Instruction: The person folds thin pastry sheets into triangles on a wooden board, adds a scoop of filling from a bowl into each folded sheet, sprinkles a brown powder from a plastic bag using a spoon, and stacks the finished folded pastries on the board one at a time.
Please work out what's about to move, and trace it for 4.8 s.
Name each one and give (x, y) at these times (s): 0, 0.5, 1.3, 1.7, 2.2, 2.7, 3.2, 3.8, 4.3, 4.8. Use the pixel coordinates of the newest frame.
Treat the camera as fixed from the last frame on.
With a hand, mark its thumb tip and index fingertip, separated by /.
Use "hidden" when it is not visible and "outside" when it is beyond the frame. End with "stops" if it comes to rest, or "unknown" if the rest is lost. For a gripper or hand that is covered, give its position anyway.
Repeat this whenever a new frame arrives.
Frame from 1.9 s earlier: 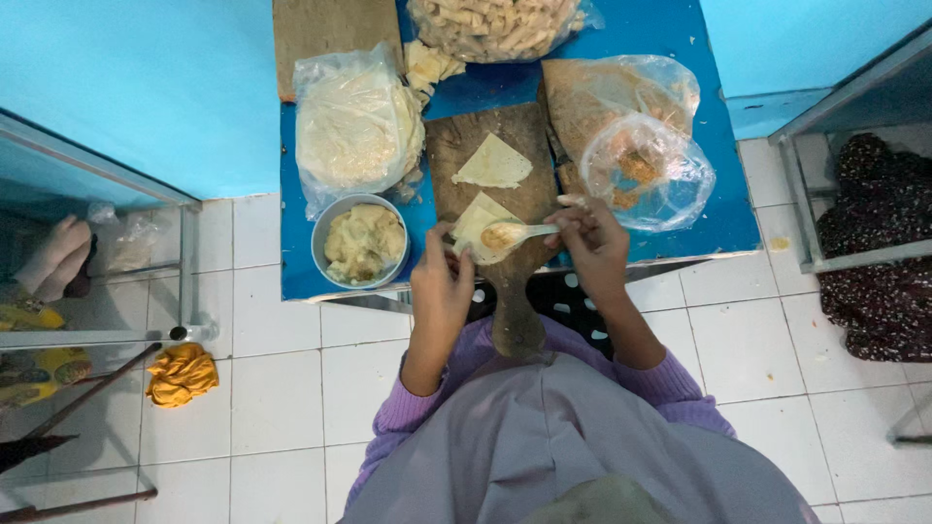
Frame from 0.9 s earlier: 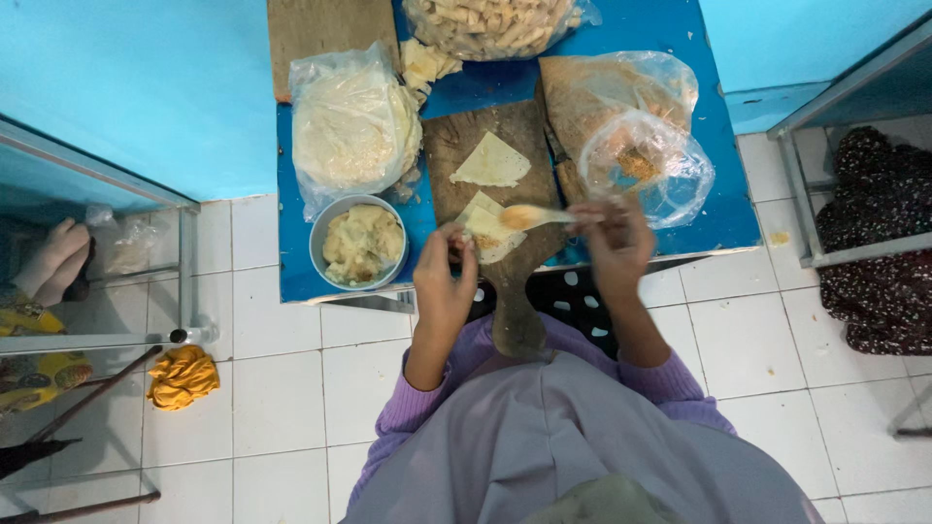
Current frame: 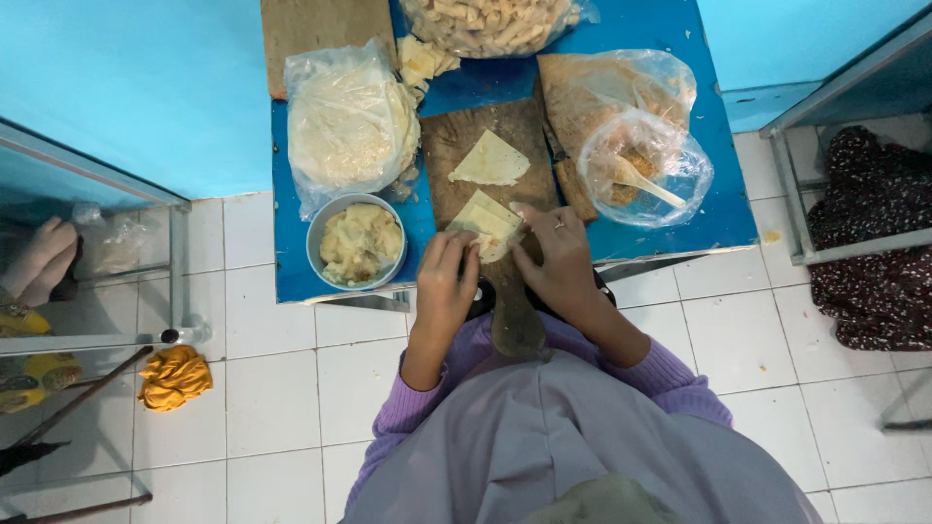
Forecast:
thin pastry sheet: (486, 224) (480, 219) (480, 219) (480, 218) (481, 219) (481, 226) (479, 227) (482, 183) (503, 227) hidden
left hand: (474, 248)/(473, 238) (477, 251)/(478, 238) (481, 264)/(479, 241) (475, 245)/(472, 236) (477, 250)/(474, 233) (468, 232)/(469, 227) (466, 230)/(464, 221) (466, 216)/(455, 186) (492, 229)/(456, 185) (482, 231)/(461, 202)
right hand: (515, 243)/(518, 206) (498, 243)/(492, 211) (495, 246)/(484, 211) (498, 239)/(489, 210) (491, 246)/(474, 211) (487, 229)/(466, 187) (484, 220)/(462, 191) (492, 190)/(496, 158) (512, 233)/(493, 170) outside

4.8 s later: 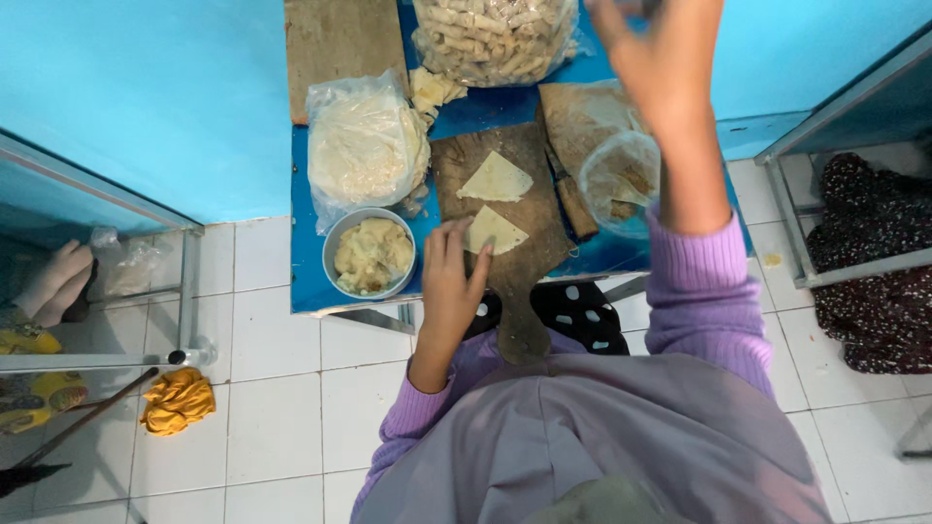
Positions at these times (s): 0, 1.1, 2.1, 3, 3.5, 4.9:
cream plastic spoon: (641, 196) (649, 195) (543, 241) (672, 202) (643, 203) (643, 203)
thin pastry sheet: (494, 231) (504, 230) (504, 247) (513, 246) (512, 245) (505, 236)
left hand: (488, 248)/(468, 220) (485, 225)/(475, 220) (483, 255)/(467, 241) (489, 257)/(489, 246) (499, 261)/(494, 248) (504, 266)/(502, 253)
right hand: (607, 9)/outside (664, 202)/(680, 180) (578, 241)/(590, 215) (697, 212)/(719, 186) (535, 257)/(538, 219) (519, 268)/(517, 229)

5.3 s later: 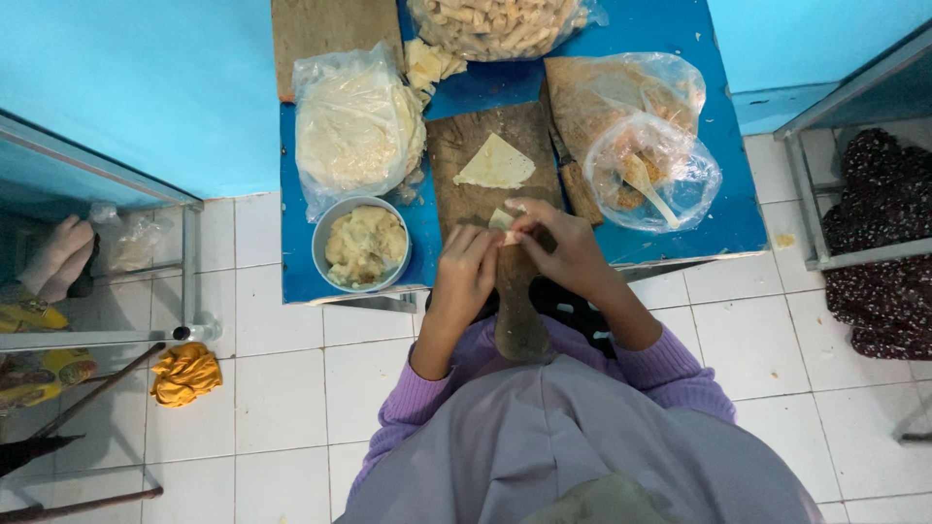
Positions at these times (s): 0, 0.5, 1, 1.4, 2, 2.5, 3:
thin pastry sheet: (505, 226) (503, 224) (503, 226) (495, 229) (492, 201) (531, 212) hidden
left hand: (495, 244)/(499, 235) (500, 250)/(496, 239) (494, 234)/(495, 225) (492, 242)/(492, 229) (479, 216)/(472, 187) (519, 220)/(491, 180) (492, 185)/(467, 159)
right hand: (518, 239)/(513, 203) (515, 243)/(503, 208) (516, 230)/(498, 202) (515, 231)/(487, 210) (505, 208)/(498, 165) (541, 220)/(524, 155) unknown

